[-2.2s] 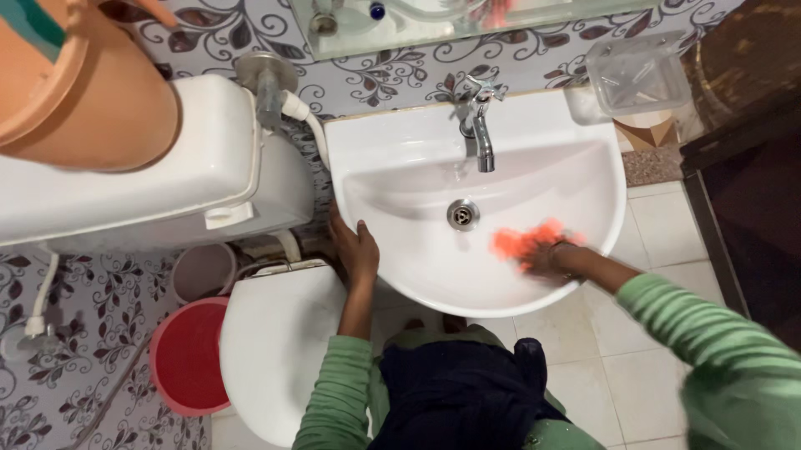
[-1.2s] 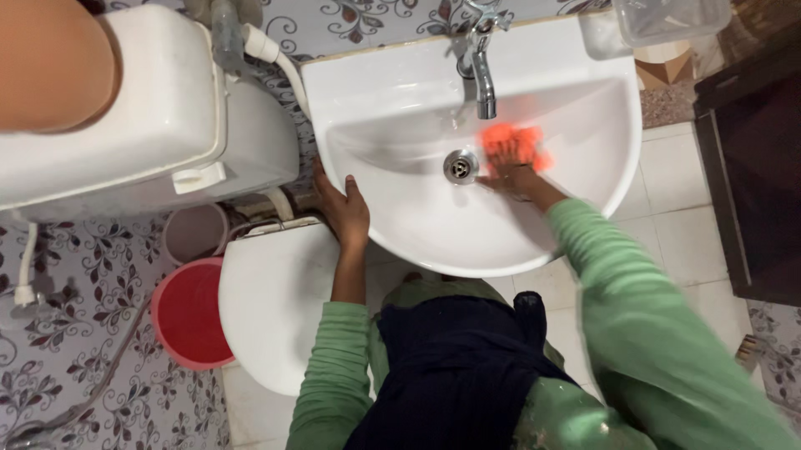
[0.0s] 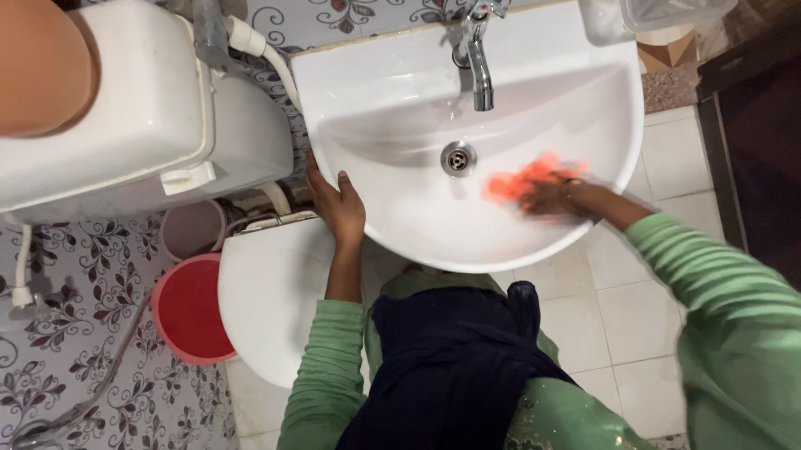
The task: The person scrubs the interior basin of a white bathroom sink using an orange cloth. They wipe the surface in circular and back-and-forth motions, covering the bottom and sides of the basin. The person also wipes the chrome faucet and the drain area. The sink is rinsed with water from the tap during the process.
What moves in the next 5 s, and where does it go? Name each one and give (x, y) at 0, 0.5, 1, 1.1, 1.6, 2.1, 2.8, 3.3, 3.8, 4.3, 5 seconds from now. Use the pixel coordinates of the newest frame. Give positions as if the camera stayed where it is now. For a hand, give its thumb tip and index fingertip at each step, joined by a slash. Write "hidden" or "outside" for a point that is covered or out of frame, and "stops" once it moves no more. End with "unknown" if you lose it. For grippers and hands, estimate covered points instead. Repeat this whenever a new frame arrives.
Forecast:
orange cloth: (532, 181) (363, 182) (446, 165) (374, 193) (489, 154) (575, 124) (564, 126) (555, 191) (440, 249) (418, 226) (405, 151)
right hand: (524, 217)/(512, 194) (349, 220)/(344, 188) (420, 195)/(427, 161) (380, 213)/(374, 184) (466, 181)/(471, 147) (512, 195)/(488, 177) (529, 167)/(528, 130) (538, 217)/(516, 195) (456, 253)/(435, 244) (435, 225)/(425, 204) (386, 176)/(393, 143)

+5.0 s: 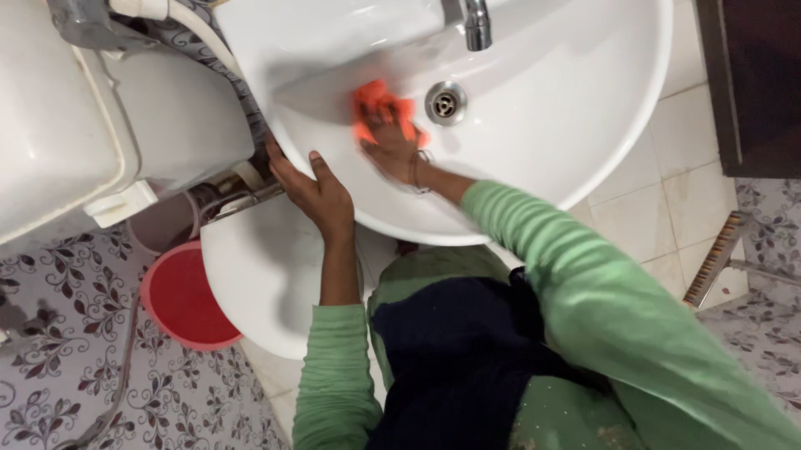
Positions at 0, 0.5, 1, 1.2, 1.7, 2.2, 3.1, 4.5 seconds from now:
orange cloth: (383, 115) (521, 184) (315, 139) (302, 105) (582, 14) (330, 39) (280, 38) outside
left hand: (313, 157)/(268, 137) (317, 154)/(274, 137) (298, 152)/(275, 135) (305, 142)/(269, 130) (315, 148)/(269, 132) (316, 151)/(274, 137) (332, 154)/(292, 140) (329, 171)/(290, 153)
right hand: (366, 148)/(367, 109) (520, 212)/(500, 195) (334, 184)/(312, 149) (321, 156)/(294, 120) (574, 58)/(542, 48) (338, 90)/(300, 58) (300, 101)/(246, 26) (488, 29)/outside

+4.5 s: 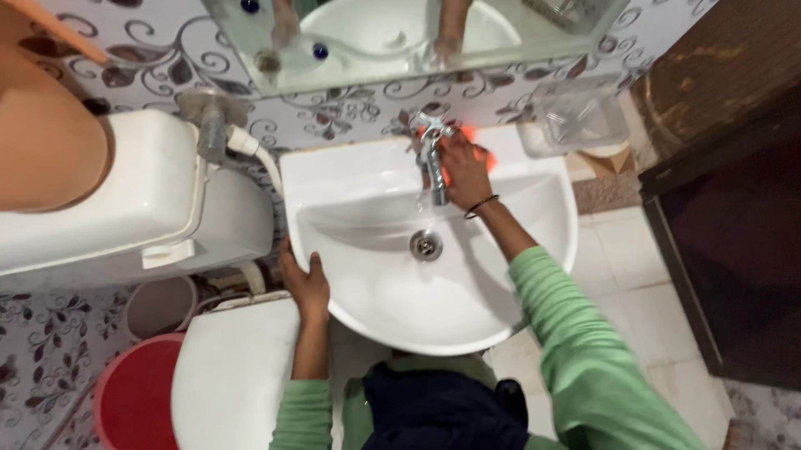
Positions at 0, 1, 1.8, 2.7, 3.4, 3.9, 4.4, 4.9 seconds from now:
orange cloth: (464, 150) (455, 191) (473, 209) (428, 249) (500, 265) (471, 310) (405, 323) (522, 307)
left hand: (316, 256)/(291, 236) (311, 251)/(287, 232) (307, 251)/(280, 231) (301, 250)/(273, 227) (301, 247)/(270, 226) (304, 250)/(273, 229) (418, 287)/(407, 250) (518, 332)/(505, 298)
right hand: (448, 185)/(439, 146) (427, 211)/(438, 180) (466, 231)/(448, 223) (409, 264)/(396, 241) (485, 297)/(465, 268) (452, 321)/(446, 312) (403, 336)/(400, 311) (524, 287)/(520, 269)

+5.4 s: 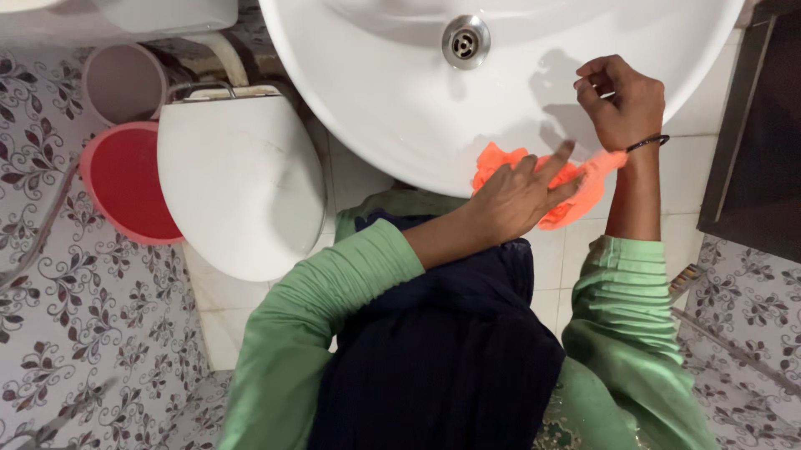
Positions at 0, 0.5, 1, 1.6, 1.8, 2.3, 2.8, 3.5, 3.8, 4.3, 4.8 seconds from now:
orange cloth: (546, 183) (337, 75) (426, 153) (541, 163) (397, 101) (546, 148) (489, 77) (535, 85) (408, 112) (558, 115) (474, 42)
left hand: (541, 193)/(576, 168) (337, 80)/(332, 63) (417, 146)/(411, 146) (514, 182)/(515, 155) (396, 111)/(404, 81) (541, 169)/(554, 157) (509, 120)/(509, 96) (541, 124)/(544, 100) (436, 121)/(443, 102) (560, 156)/(563, 141) (497, 88)/(505, 51)
right hand: (585, 84)/(587, 72) (576, 83)/(580, 72) (592, 79)/(591, 64) (596, 76)/(599, 70) (600, 74)/(603, 66) (598, 72)/(605, 64) (602, 74)/(608, 66) (650, 58)/(621, 65) (647, 55)/(619, 65) (641, 53)/(617, 62) (643, 48)/(618, 56)

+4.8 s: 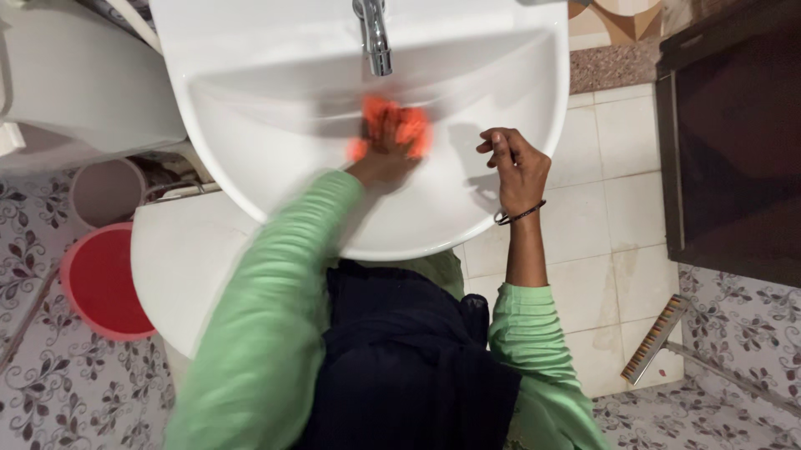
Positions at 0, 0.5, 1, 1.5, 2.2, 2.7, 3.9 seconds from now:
orange cloth: (392, 129) (314, 142) (411, 190) (432, 169) (423, 164) (503, 128) (297, 132)
left hand: (419, 162)/(421, 131) (345, 180)/(351, 160) (422, 201)/(430, 178) (437, 190)/(434, 169) (446, 188)/(441, 157) (505, 181)/(509, 170) (339, 176)/(338, 155)
right hand: (494, 130)/(484, 135) (511, 132)/(496, 133) (510, 131)/(494, 134) (507, 133)/(493, 138) (502, 134)/(493, 138) (564, 162)/(528, 126) (539, 143)/(506, 135)

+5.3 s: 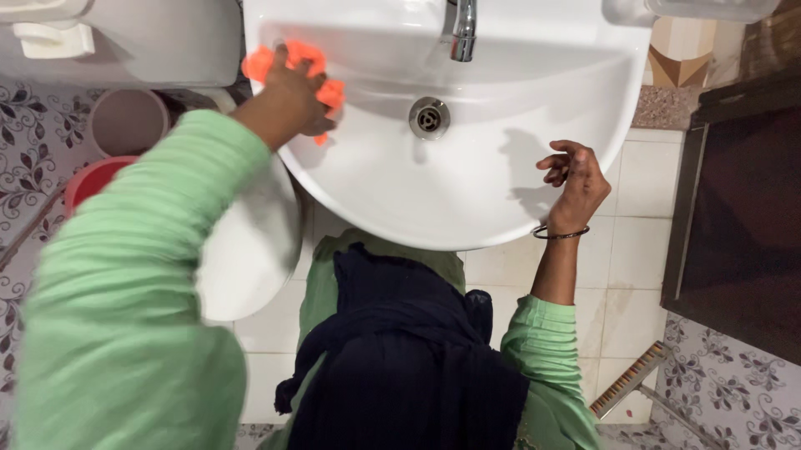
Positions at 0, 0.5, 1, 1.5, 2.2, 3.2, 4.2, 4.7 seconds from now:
orange cloth: (294, 82) (489, 220) (419, 112) (525, 192) (460, 223) (449, 122) (326, 175) (427, 151)
left hand: (334, 134)/(335, 102) (495, 228)/(496, 221) (436, 150)/(448, 115) (521, 217)/(544, 204) (486, 229)/(470, 172) (315, 103)/(308, 81) (263, 107)/(223, 66) (262, 103)/(218, 63)
right hand: (586, 146)/(556, 146) (589, 147)/(559, 147) (585, 154)/(553, 155) (615, 185)/(566, 179) (458, 212)/(463, 168) (416, 127)/(432, 95) (325, 201)/(324, 192) (377, 169)/(405, 136)

